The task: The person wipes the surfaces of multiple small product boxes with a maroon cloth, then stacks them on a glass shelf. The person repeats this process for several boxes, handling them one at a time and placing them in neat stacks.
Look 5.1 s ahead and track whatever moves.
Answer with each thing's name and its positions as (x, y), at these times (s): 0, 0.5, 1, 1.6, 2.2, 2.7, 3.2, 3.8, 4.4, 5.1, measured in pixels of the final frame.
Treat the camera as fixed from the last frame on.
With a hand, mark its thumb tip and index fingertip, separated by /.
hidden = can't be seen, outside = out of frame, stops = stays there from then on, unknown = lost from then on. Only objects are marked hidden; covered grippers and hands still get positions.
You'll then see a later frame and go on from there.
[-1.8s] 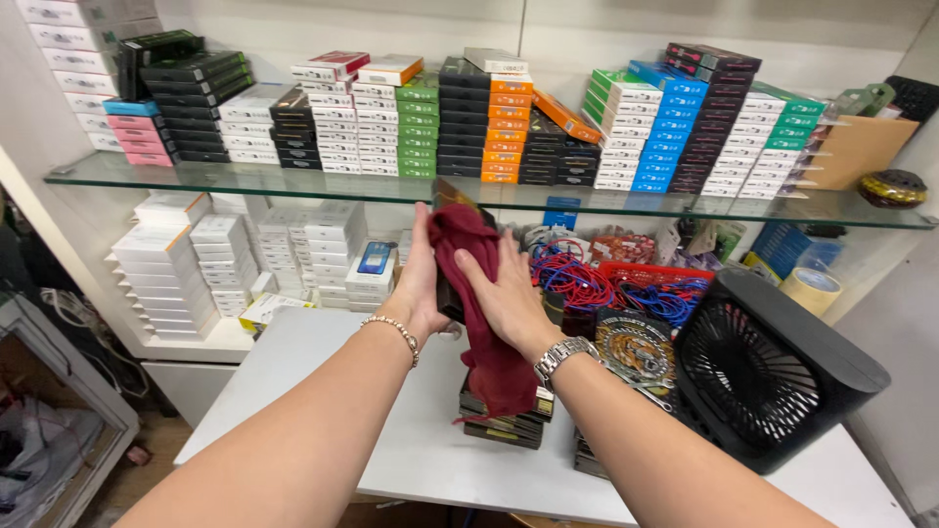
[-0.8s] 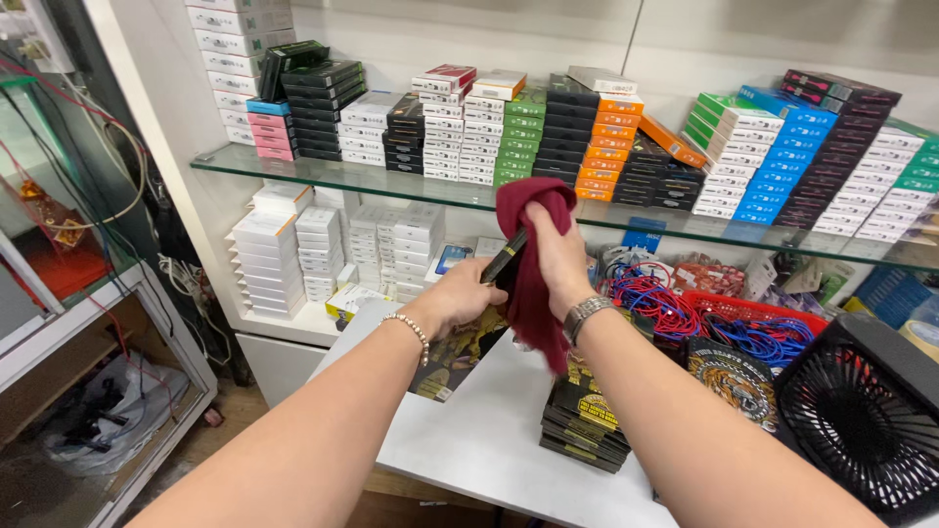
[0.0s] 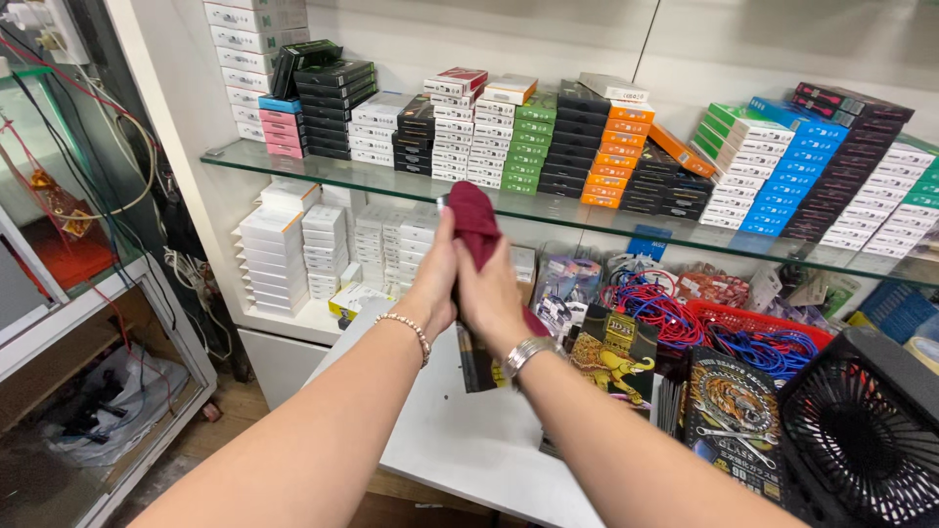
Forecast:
maroon cloth: (474, 220) (470, 399) (482, 290) (485, 359) (474, 328) (521, 367) (526, 362) (639, 337) (638, 371) (575, 288)
black box with gold elephant: (475, 337) (440, 283) (422, 275) (394, 249) (343, 264) (423, 345) (428, 352) (446, 412) stops
black box with gold elephant: (609, 367) (609, 367) (609, 367) (609, 367) (609, 367) (609, 367) (609, 367) (609, 367) (612, 332) (558, 342)
left hand: (450, 211)/(478, 230) (401, 212)/(405, 241) (452, 183)/(491, 208) (398, 230)/(435, 241) (404, 245)/(437, 262) (446, 346)/(437, 334) (448, 356)/(431, 345) (564, 320)/(562, 336) (608, 314)/(619, 347) (519, 272)/(559, 296)
right hand: (461, 248)/(496, 237) (477, 259)/(461, 275) (464, 206)/(470, 200) (485, 261)/(475, 264) (475, 266)/(490, 239) (538, 299)/(541, 302) (547, 300)/(552, 305) (672, 284)/(680, 285) (640, 348)/(648, 335) (570, 299)/(582, 263)

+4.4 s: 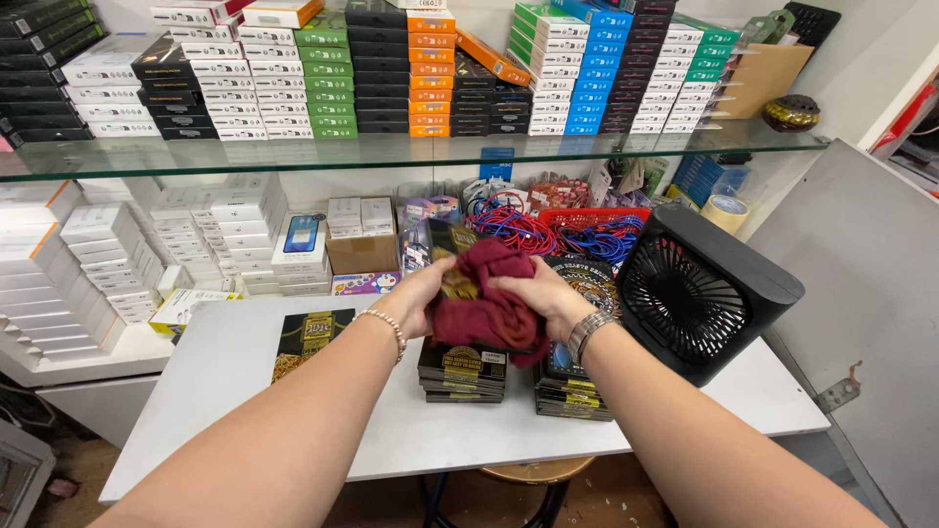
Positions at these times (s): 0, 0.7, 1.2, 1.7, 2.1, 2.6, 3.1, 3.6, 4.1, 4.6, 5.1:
maroon cloth: (491, 301) (402, 237) (294, 219) (384, 248) (393, 231) (328, 218) (316, 222) (241, 260) (364, 284) (353, 240) (281, 225)
black box with gold elephant: (455, 271) (381, 305) (302, 346) (266, 328) (294, 311) (303, 313) (276, 321) (179, 228) (234, 285) (253, 302) (273, 353)
left hand: (454, 252)/(475, 281) (331, 236)/(388, 250) (305, 256)/(330, 266) (300, 304)/(311, 281) (320, 259)/(329, 254) (267, 211)/(307, 233) (242, 235)/(290, 256) (200, 228)/(253, 226) (158, 253)/(216, 252) (226, 292)/(244, 288) (255, 263)/(298, 283)
right hand: (486, 280)/(496, 262) (399, 250)/(401, 208) (314, 244)/(312, 192) (367, 210)/(369, 202) (401, 217)/(425, 201) (326, 231)/(339, 183) (325, 215)/(347, 177) (257, 279)/(269, 235) (346, 278)/(367, 258) (353, 235)/(375, 203) (293, 245)/(289, 194)

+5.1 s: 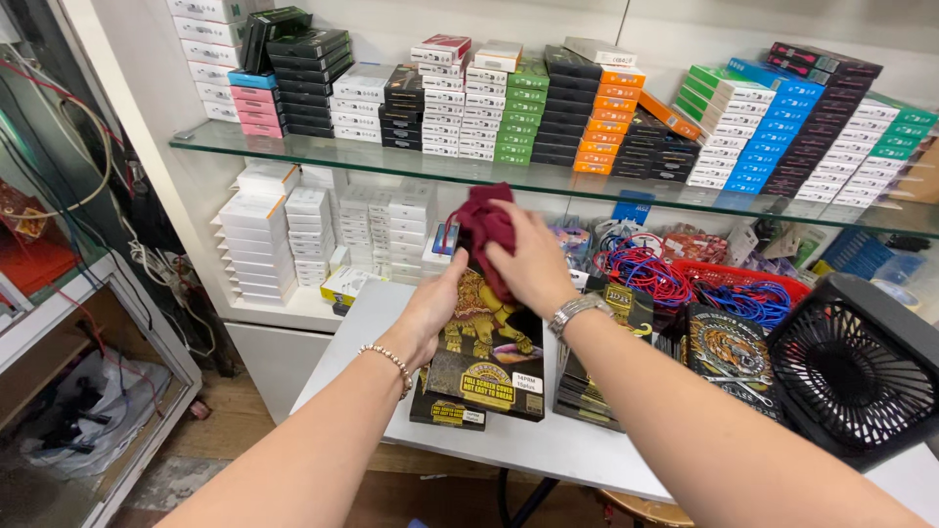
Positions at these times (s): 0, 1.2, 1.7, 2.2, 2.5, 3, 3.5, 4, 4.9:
maroon cloth: (486, 229) (511, 338) (647, 338) (644, 303) (602, 270) (574, 256) (551, 227) (543, 289) (456, 247)
black box with gold elephant: (489, 330) (451, 312) (504, 377) stops
black box with gold elephant: (609, 330) (609, 330) (610, 327) (632, 289) (629, 313) (594, 317) (521, 333) (468, 297) (494, 218)
left hand: (457, 256)/(475, 280) (445, 324)/(432, 309) (591, 304)/(596, 324) (604, 273)/(621, 283) (558, 239)/(612, 267) (543, 265)/(550, 277) (519, 296)/(518, 284) (491, 285)/(529, 256) (376, 222)/(432, 210)
right hand: (492, 247)/(497, 205) (531, 312)/(516, 318) (658, 314)/(670, 308) (649, 290)/(655, 278) (596, 290)/(615, 243) (555, 253)/(581, 226) (551, 219)/(563, 195) (553, 246)/(560, 235) (450, 302)/(441, 241)

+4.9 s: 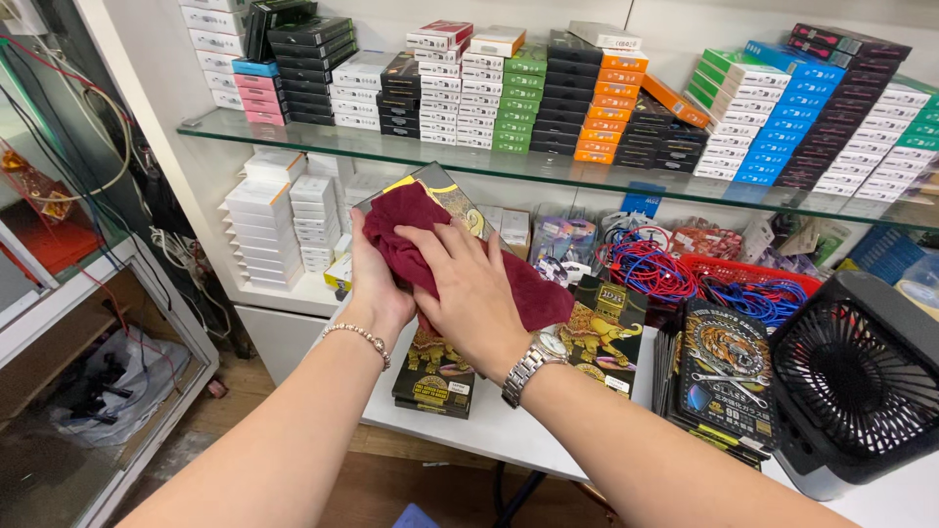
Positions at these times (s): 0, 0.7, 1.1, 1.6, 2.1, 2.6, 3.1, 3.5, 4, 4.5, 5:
maroon cloth: (418, 235) (521, 256) (547, 287) (516, 348) (575, 329) (619, 359) (594, 268) (607, 247) (625, 252) (558, 221) (503, 262)
black box with gold elephant: (433, 205) (400, 266) (431, 289) (432, 324) (448, 345) stops
black box with gold elephant: (602, 334) (602, 334) (602, 334) (602, 334) (602, 334) (584, 300) (604, 281) (607, 321) (558, 294) (527, 253) (447, 237)
left hand: (349, 209)/(408, 198) (307, 253)/(344, 268) (390, 259)/(404, 259) (435, 291)/(428, 289) (482, 296)/(473, 282) (589, 313)/(581, 329) (558, 228)/(613, 254) (586, 236)/(611, 274) (543, 306)/(560, 279) (517, 211)/(525, 212) (436, 236)/(454, 236)
right hand: (412, 290)/(402, 228) (520, 232)/(532, 210) (548, 252)/(553, 240) (529, 314)/(521, 322) (602, 291)/(586, 296) (628, 325)/(654, 322) (589, 274)/(617, 248) (584, 269)/(619, 238) (639, 212)/(646, 201) (545, 260)/(568, 217) (512, 297)/(524, 253)

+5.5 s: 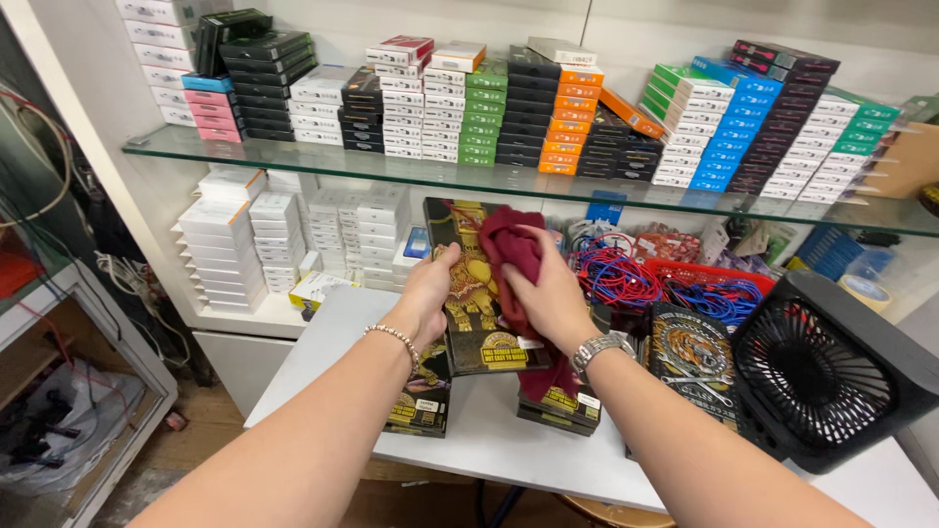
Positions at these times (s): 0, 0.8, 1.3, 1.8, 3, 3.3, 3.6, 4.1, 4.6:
maroon cloth: (512, 261) (491, 366) (532, 346) (580, 387) (581, 285) (575, 291) (585, 319) (505, 295) (549, 340)
black box with gold elephant: (477, 290) (412, 331) (409, 330) (418, 336) stops
black box with gold elephant: (560, 389) (560, 389) (560, 389) (577, 287) (544, 338) (538, 318) (552, 316) (467, 253) (461, 283)
left hand: (454, 245)/(467, 250) (406, 307)/(399, 303) (437, 315)/(421, 295) (564, 329)/(559, 343) (532, 325)/(539, 316) (526, 320)/(530, 314) (540, 301)/(543, 299) (444, 236)/(451, 236) (432, 250)/(453, 256)
right hand: (506, 266)/(525, 230) (503, 316)/(505, 311) (547, 296)/(554, 293) (593, 349)/(622, 341) (581, 241)/(603, 216) (592, 241)/(599, 229) (615, 250)/(626, 250) (501, 291)/(518, 261) (544, 289)/(557, 267)

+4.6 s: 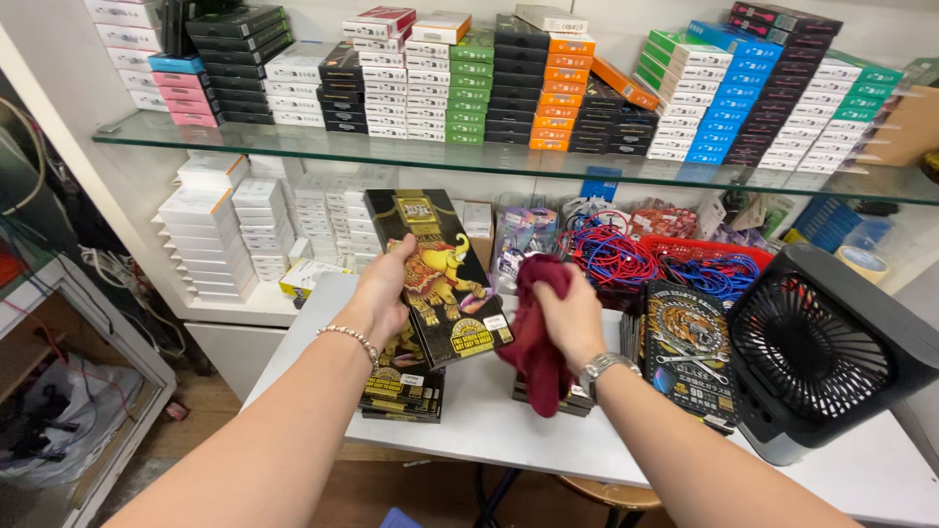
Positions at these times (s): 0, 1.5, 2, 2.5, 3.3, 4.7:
maroon cloth: (538, 330) (570, 364) (576, 347) (549, 287) (535, 283) (519, 288)
black box with gold elephant: (437, 276) (394, 328) stops
black box with gold elephant: (565, 384) (565, 384) (557, 303) (528, 270) (474, 327) (471, 297)
left hand: (413, 239)/(436, 245) (523, 319)/(513, 308) (546, 267)/(525, 289) (510, 222)/(558, 248) (501, 296)/(506, 270) (446, 254)/(456, 256)
right hand: (532, 277)/(546, 254) (585, 307)/(591, 304) (588, 321)/(599, 316) (536, 282)/(542, 246) (540, 223)/(545, 208) (509, 304)/(513, 261)

